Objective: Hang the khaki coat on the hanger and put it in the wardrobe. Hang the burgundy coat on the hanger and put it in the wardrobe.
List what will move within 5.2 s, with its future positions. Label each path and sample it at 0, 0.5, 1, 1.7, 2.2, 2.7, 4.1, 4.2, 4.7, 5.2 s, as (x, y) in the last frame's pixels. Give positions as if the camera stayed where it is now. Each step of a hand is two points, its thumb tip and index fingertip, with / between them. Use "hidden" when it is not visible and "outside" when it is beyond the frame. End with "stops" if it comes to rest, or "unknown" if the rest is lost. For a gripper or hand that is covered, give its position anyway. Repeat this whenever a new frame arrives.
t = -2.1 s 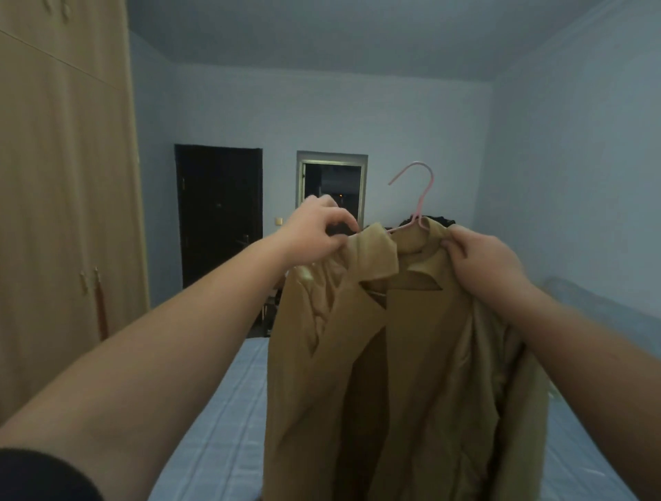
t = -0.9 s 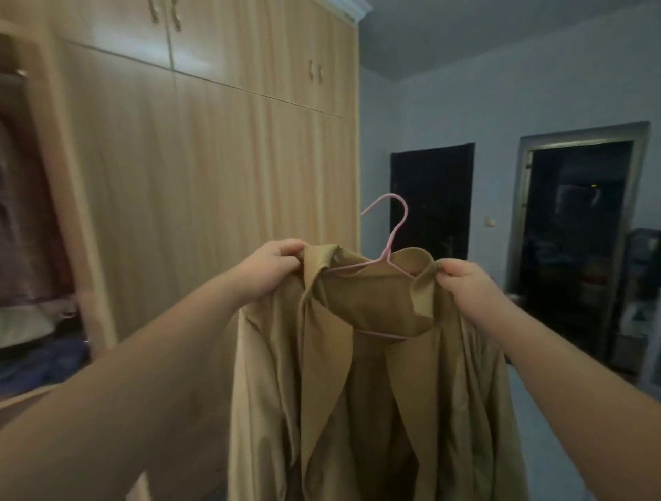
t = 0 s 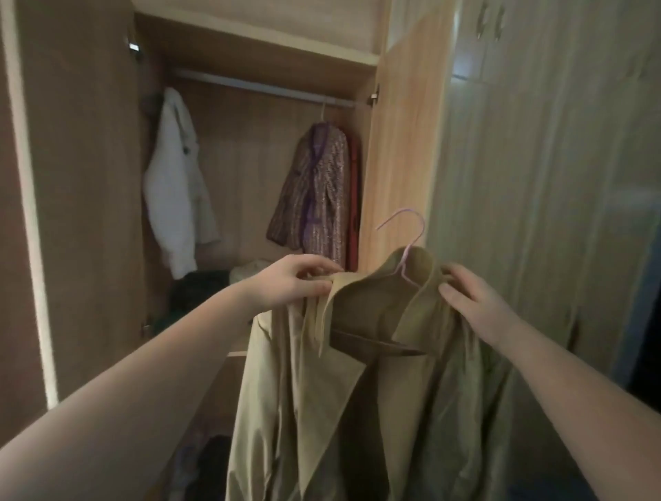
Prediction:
khaki coat: (367, 393) (253, 370) (278, 281) (282, 206) (306, 167) (313, 153) (295, 199) (295, 199) hidden hidden
pink hanger: (401, 269) (292, 264) (280, 201) (279, 152) (287, 118) (295, 109) (295, 123) (295, 123) hidden hidden
left hand: (336, 283)/(344, 275) (249, 268)/(248, 270) (257, 214)/(251, 222) (268, 167)/(264, 152) (291, 136)/(289, 118) (296, 122)/(296, 109) (322, 199)/(324, 181) (336, 224)/(340, 205) (405, 402)/(431, 382) outside
right hand: (436, 287)/(429, 280) (319, 299)/(318, 285) (300, 217)/(302, 221) (300, 165)/(304, 166) (307, 123)/(313, 123) (316, 113)/(317, 112) (330, 203)/(339, 190) (342, 228)/(353, 214) (415, 422)/(448, 414) outside

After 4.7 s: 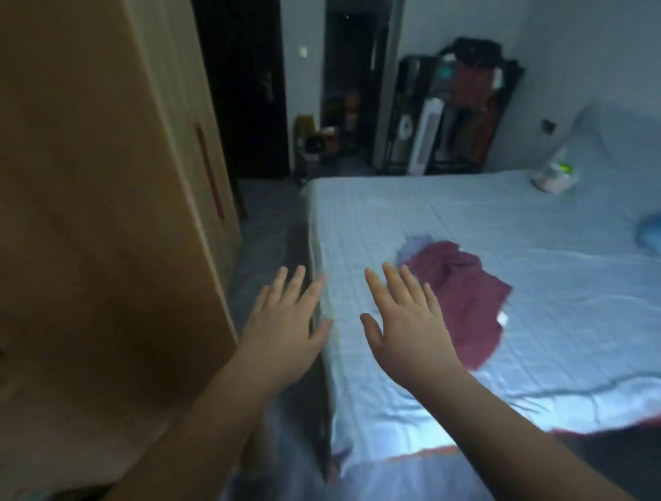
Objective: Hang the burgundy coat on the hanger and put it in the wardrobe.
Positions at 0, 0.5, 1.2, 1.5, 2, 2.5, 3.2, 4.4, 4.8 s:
burgundy coat: (465, 294) (465, 294) (465, 294) (465, 294) (450, 293) (443, 296) (445, 296) (452, 314) (457, 308)
green hanger: hidden (402, 299) (402, 299) (402, 299) (402, 299) (402, 299) (410, 306) (417, 311) (424, 293)
left hand: (333, 313)/(322, 264) (451, 327)/(443, 297) (429, 290)/(414, 282) (424, 299)/(404, 300) (425, 325)/(418, 323) (419, 327)/(403, 331) (422, 321)/(408, 319) (431, 324)/(420, 318) (434, 309)/(427, 295)
right hand: (365, 315)/(371, 272) (499, 341)/(511, 311) (465, 285)/(464, 274) (453, 294)/(446, 285) (425, 306)/(413, 303) (428, 303)/(417, 307) (413, 300)/(411, 302) (417, 281)/(401, 273) (429, 254)/(424, 253)

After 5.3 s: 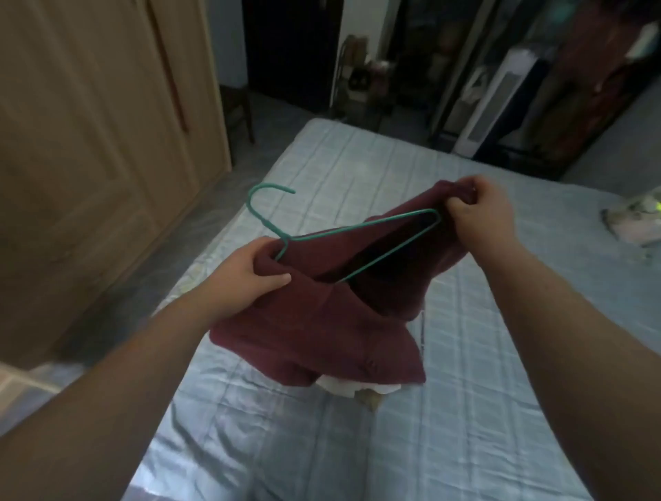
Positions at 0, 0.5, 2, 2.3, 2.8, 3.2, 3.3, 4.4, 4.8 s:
burgundy coat: (341, 305) (386, 364) outside outside hidden hidden hidden hidden hidden
green hanger: (299, 240) (393, 84) outside hidden hidden hidden hidden hidden hidden
left hand: (292, 280)/(292, 251) (330, 130)/(351, 62) outside unknown
right hand: (451, 199)/(450, 189) outside outside unknown

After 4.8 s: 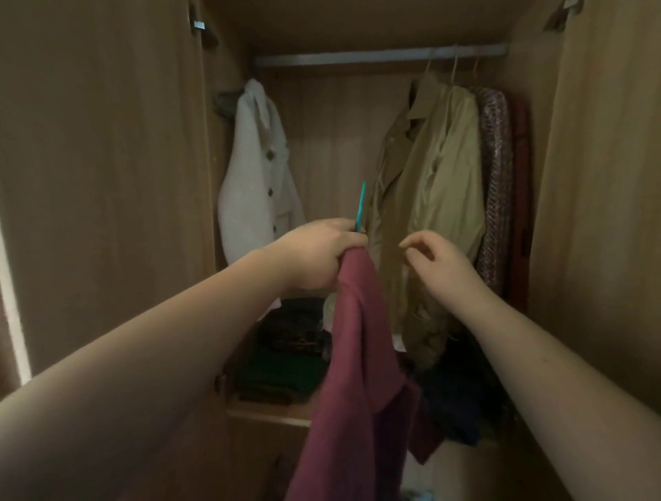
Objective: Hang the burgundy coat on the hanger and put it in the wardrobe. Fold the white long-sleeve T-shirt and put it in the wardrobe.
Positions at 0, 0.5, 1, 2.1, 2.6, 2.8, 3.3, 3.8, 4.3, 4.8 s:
burgundy coat: (356, 387) (376, 339) (362, 321) (384, 216) (389, 155) (394, 141) (399, 152) (380, 180) hidden hidden
green hanger: (359, 220) (331, 185) (326, 189) (369, 137) (370, 92) (377, 80) (380, 93) (374, 98) hidden hidden
left hand: (350, 267)/(363, 258) (364, 229)/(358, 221) (348, 205)/(340, 190) (355, 158)/(344, 156) (386, 119)/(384, 94) (393, 102)/(393, 78) (394, 110)/(394, 92) (463, 182)/(472, 150) outside unknown
right hand: (405, 251)/(397, 251) (366, 226)/(392, 237) (398, 225)/(422, 221) (405, 152)/(421, 151) (412, 89)/(426, 85) (415, 74)/(428, 74) (414, 97)/(424, 89) (482, 189)/(501, 158) unknown

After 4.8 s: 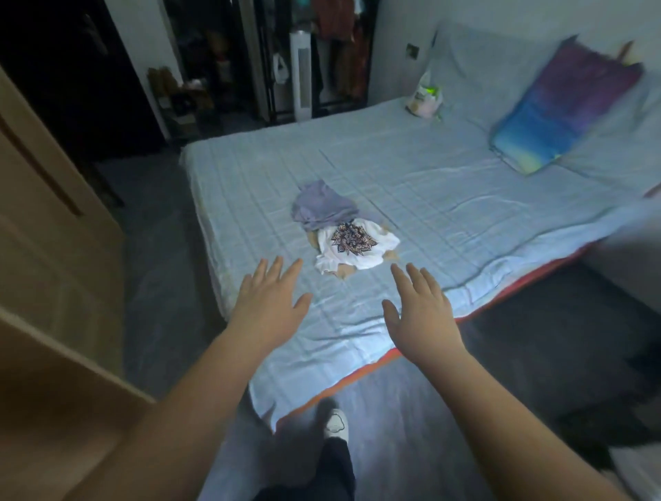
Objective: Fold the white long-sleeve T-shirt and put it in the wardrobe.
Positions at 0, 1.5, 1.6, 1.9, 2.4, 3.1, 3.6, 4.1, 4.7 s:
white long-sleeve T-shirt: (354, 245) (350, 241) (350, 241) (357, 235) (395, 220) (416, 218) (444, 194) (500, 166) (570, 128)
left hand: (307, 292)/(297, 256) (365, 265)/(355, 253) (363, 263)/(354, 253) (381, 258)/(361, 249) (399, 237)/(390, 227) (398, 168)/(372, 168) (442, 159)/(425, 135) (476, 112)/(477, 112) (532, 87)/(532, 88)
right hand: (386, 301)/(398, 265) (381, 253)/(368, 249) (377, 251)/(368, 248) (385, 247)/(376, 245) (421, 227)/(409, 217) (410, 180)/(400, 183) (425, 145)/(418, 150) (505, 160)/(483, 146) (558, 85)/(558, 90)

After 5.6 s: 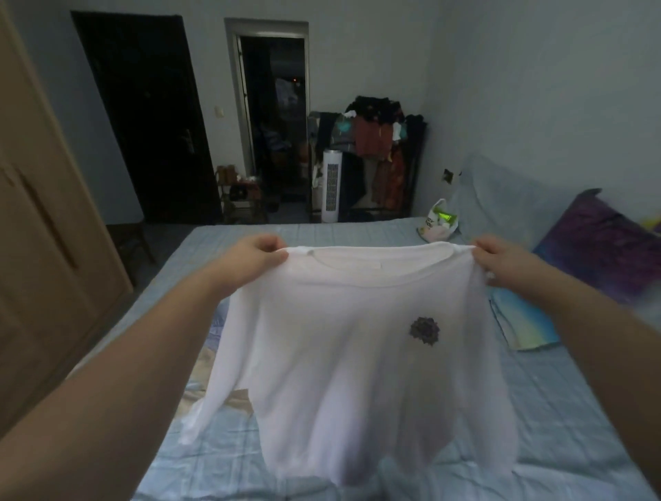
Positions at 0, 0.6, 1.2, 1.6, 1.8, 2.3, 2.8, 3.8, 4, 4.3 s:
white long-sleeve T-shirt: (362, 356) (369, 403) (417, 333) (393, 363) (386, 358) (382, 360) (387, 373) stops
left hand: (288, 252)/(291, 262) (286, 291)/(285, 284) (353, 270)/(350, 273) (346, 311)/(345, 315) (344, 313)/(341, 315) (344, 320)/(342, 319) (357, 356)/(357, 346) (341, 451)/(336, 454) (337, 461)/(332, 460) (339, 456)/(330, 456)
right hand: (471, 248)/(466, 256) (501, 302)/(505, 305) (455, 270)/(461, 276) (415, 312)/(417, 314) (406, 313)/(407, 314) (402, 320)/(404, 318) (407, 350)/(406, 343) (466, 441)/(473, 448) (474, 444)/(479, 446) (466, 442)/(469, 431)

